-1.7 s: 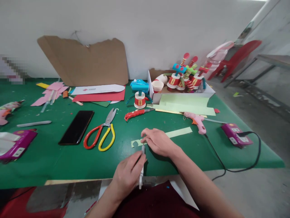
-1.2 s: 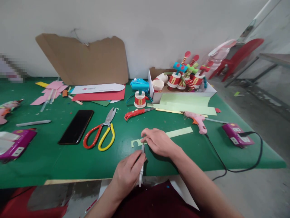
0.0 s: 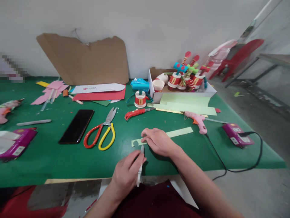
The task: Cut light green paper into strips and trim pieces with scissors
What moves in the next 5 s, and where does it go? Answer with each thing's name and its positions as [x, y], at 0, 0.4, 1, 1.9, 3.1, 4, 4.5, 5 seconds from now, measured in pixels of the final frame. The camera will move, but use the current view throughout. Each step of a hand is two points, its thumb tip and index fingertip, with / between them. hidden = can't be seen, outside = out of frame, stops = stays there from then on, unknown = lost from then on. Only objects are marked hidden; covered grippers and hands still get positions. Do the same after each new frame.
white pen: [140, 167] [129, 148] [140, 166] [144, 164] [143, 165] [143, 165] [142, 166] [141, 166]
left hand: [142, 160]/[145, 155] [135, 145]/[138, 144] [144, 156]/[146, 152] [147, 156]/[147, 151] [146, 157]/[146, 153] stops

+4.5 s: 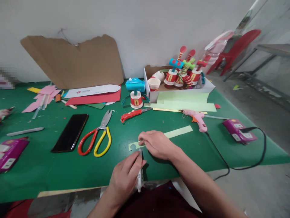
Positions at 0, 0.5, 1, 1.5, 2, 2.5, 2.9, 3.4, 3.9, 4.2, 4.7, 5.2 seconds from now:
white pen: [140, 171] [138, 172] [137, 171] [136, 170] [136, 170] [112, 145] [116, 146] [119, 147] stops
left hand: [143, 163]/[143, 158] [142, 162]/[142, 157] [141, 162]/[141, 157] [140, 162]/[140, 157] [139, 161]/[140, 155] [122, 141]/[124, 142] [124, 141]/[125, 145] [125, 142]/[127, 147] stops
right hand: [146, 142]/[139, 143] [146, 142]/[139, 143] [146, 142]/[140, 145] [146, 142]/[140, 145] [146, 142]/[140, 145] [147, 144]/[138, 148] stops

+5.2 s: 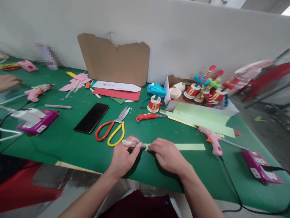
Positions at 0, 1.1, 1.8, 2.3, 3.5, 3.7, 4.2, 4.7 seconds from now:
white pen: [134, 144] [126, 144] [164, 138] hidden hidden hidden hidden hidden
light green paper strip: [178, 147] [179, 147] [193, 154] [193, 154] [176, 104] [185, 110] [201, 109] [192, 108]
red and yellow scissors: [114, 125] [114, 125] [114, 125] [114, 125] [117, 126] [112, 128] [157, 126] [159, 129]
left hand: [140, 142]/[141, 147] [134, 140]/[136, 141] [146, 150]/[161, 139] [140, 144]/[141, 145] [109, 134]/[109, 132] [106, 135]/[108, 130] [162, 125]/[161, 124] [155, 130]/[157, 128]
right hand: [157, 151]/[147, 153] [158, 149]/[147, 149] [165, 129]/[161, 136] [165, 133]/[162, 132] [177, 99]/[169, 104] [177, 105]/[178, 110] [203, 106]/[200, 111] [193, 107]/[189, 108]

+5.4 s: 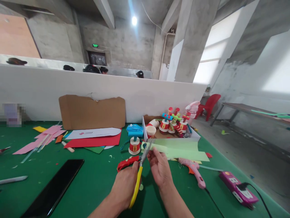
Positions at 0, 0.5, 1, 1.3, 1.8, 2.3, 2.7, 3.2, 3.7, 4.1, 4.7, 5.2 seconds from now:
light green paper strip: [156, 147] [158, 146] [162, 143] [161, 144] [161, 143] [161, 143] [162, 143] [161, 142] [161, 141] [160, 141] stops
right hand: [153, 146]/[154, 146] [155, 146]/[157, 146] [158, 144]/[159, 143] [156, 145]/[156, 143] [156, 146]/[156, 143] [156, 146]/[156, 143] [157, 146]/[156, 144] [158, 146]/[156, 142] [158, 146]/[156, 144] [159, 146]/[157, 147] [159, 145]/[159, 148] [160, 145]/[161, 148]

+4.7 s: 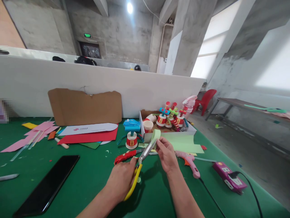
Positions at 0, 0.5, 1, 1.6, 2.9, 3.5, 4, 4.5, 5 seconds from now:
light green paper strip: [156, 134] [156, 136] [156, 137] [155, 138] [155, 138] [155, 137] [152, 136] [146, 140] [150, 135]
right hand: [156, 139]/[157, 142] [157, 139]/[158, 141] [159, 137]/[160, 139] [159, 138]/[160, 140] [159, 138]/[160, 141] [166, 135]/[159, 135] [154, 142]/[156, 138] [155, 142]/[157, 140] [153, 142]/[155, 143]

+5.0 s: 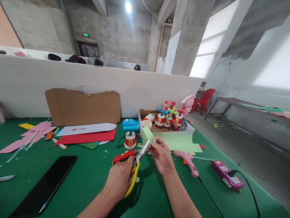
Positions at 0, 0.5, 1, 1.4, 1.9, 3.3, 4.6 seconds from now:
light green paper strip: [148, 134] [148, 135] [147, 135] [147, 134] [146, 136] [145, 137] [144, 139]

